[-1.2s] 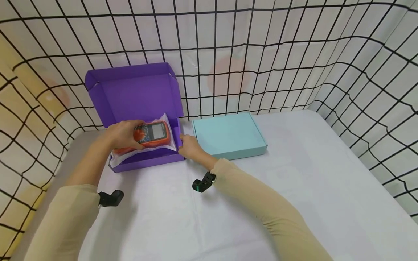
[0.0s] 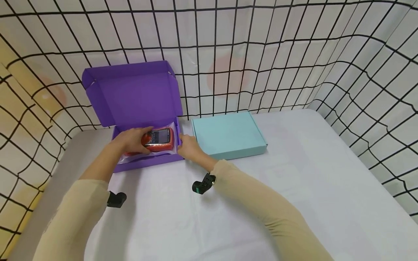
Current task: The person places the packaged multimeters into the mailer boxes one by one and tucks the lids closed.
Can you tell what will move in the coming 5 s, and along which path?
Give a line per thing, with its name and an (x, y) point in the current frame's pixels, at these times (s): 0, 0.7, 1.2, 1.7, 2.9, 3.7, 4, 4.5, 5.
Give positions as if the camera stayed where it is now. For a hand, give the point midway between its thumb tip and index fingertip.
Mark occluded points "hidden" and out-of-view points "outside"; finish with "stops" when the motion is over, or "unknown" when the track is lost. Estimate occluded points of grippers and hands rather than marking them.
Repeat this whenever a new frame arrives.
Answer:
purple mailer box: (140, 122) (141, 122) (140, 124) (141, 128) (144, 144) stops
left hand: (156, 139) (96, 100) (109, 104) (93, 111) (116, 143) (115, 158) (113, 163) stops
right hand: (184, 140) (187, 108) (173, 107) (180, 111) (181, 136) (183, 149) (183, 159) stops

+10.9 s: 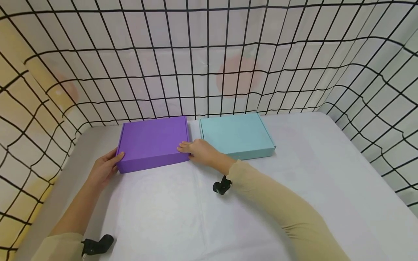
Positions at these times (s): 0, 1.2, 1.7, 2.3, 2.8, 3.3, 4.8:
left hand: (126, 150) (126, 150) (125, 150) (128, 159) stops
right hand: (187, 153) (186, 140) (190, 139) stops

